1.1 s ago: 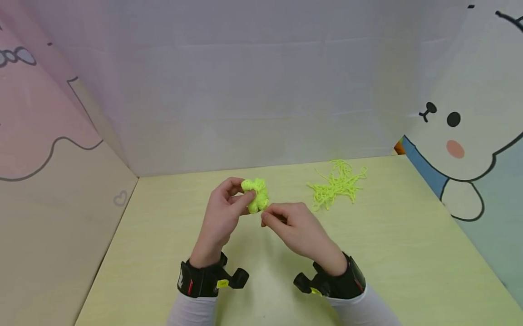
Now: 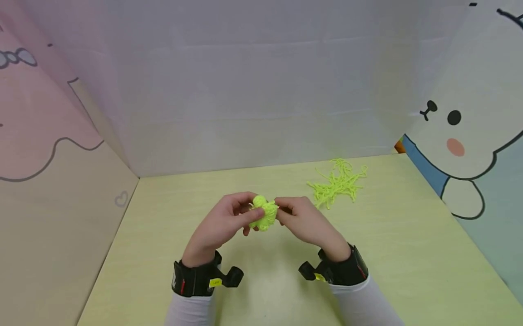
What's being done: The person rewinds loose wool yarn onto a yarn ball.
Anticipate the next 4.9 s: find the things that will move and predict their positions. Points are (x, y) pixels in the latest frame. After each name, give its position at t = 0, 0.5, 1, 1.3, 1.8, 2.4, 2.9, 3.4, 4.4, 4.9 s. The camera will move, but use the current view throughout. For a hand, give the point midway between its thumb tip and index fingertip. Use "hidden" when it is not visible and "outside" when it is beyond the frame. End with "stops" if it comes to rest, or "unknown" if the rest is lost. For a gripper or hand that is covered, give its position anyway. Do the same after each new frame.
neon yellow-green yarn ball: (264, 213) (261, 214) (259, 203) (258, 200) (255, 194) (258, 208) (260, 215) (258, 212) (257, 196) (254, 195)
left hand: (265, 211) (265, 213) (262, 201) (259, 195) (254, 188) (261, 202) (263, 212) (261, 210) (256, 188) (252, 187)
right hand: (270, 214) (276, 206) (266, 214) (263, 217) (260, 225) (263, 217) (267, 207) (273, 203) (261, 218) (259, 221)

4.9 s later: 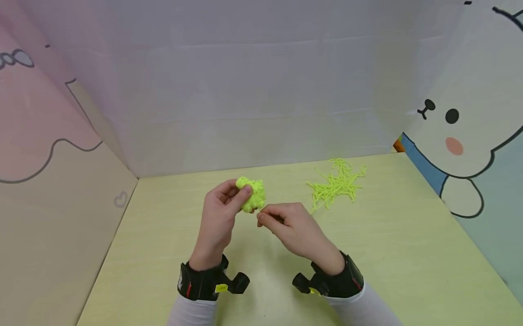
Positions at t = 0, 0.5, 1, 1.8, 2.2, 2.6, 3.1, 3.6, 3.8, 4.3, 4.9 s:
neon yellow-green yarn ball: (253, 195) (256, 203) (252, 212) (251, 199) (250, 194) (246, 191) (263, 225) (254, 197) (247, 191) (246, 193) (256, 211)
left hand: (251, 187) (256, 198) (256, 208) (253, 195) (251, 188) (244, 184) (267, 224) (255, 195) (248, 186) (243, 186) (259, 207)
right hand: (257, 221) (258, 216) (267, 206) (263, 211) (256, 217) (260, 217) (282, 195) (272, 204) (258, 213) (249, 220) (262, 214)

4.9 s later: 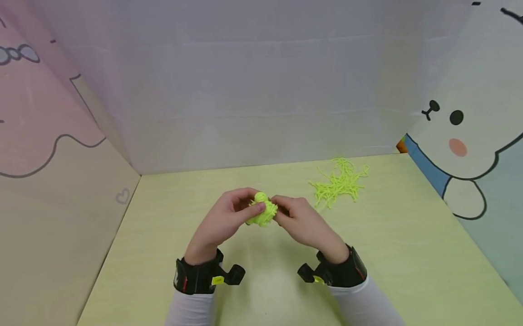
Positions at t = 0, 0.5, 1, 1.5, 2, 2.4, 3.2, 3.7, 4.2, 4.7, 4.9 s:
neon yellow-green yarn ball: (262, 209) (268, 222) (268, 211) (266, 198) (267, 194) (266, 198) (267, 211) (264, 204) (262, 197) (264, 196) (265, 200)
left hand: (266, 205) (271, 222) (271, 208) (267, 192) (262, 187) (263, 191) (269, 206) (266, 198) (260, 189) (260, 186) (262, 190)
right hand: (268, 212) (277, 208) (274, 204) (265, 214) (261, 219) (263, 221) (282, 205) (277, 207) (264, 218) stops

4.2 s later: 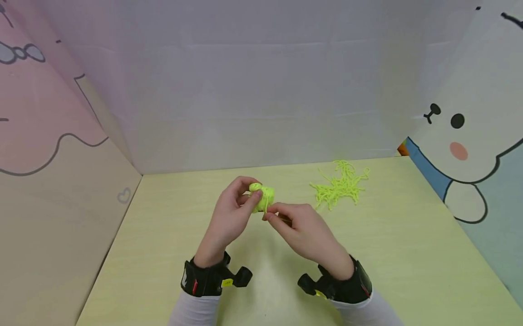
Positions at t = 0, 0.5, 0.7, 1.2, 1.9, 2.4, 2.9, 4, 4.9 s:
neon yellow-green yarn ball: (262, 197) (264, 197) (265, 201) (271, 219) (272, 212) (271, 201) (268, 193) (272, 213) (270, 199)
left hand: (260, 190) (260, 187) (262, 191) (276, 211) (275, 206) (272, 194) (265, 184) (276, 205) (270, 192)
right hand: (264, 219) (259, 223) (263, 222) (282, 208) (283, 208) (273, 216) (270, 222) (283, 206) (273, 214)

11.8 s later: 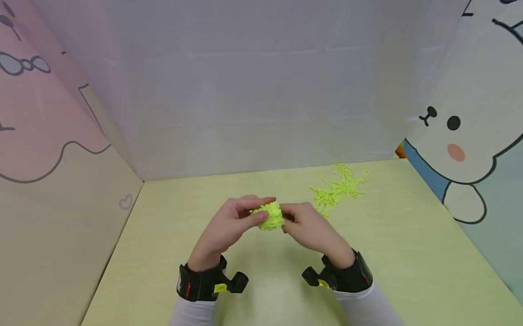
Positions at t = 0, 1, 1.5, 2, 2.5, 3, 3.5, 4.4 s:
neon yellow-green yarn ball: (269, 216) (262, 206) (268, 200) (265, 191) (266, 194) (268, 215) (266, 215) (263, 193)
left hand: (271, 207) (264, 196) (269, 195) (263, 189) (261, 191) (268, 211) (268, 211) (257, 190)
right hand: (275, 221) (273, 213) (272, 213) (267, 212) (264, 221) (280, 210) (287, 203) (260, 220)

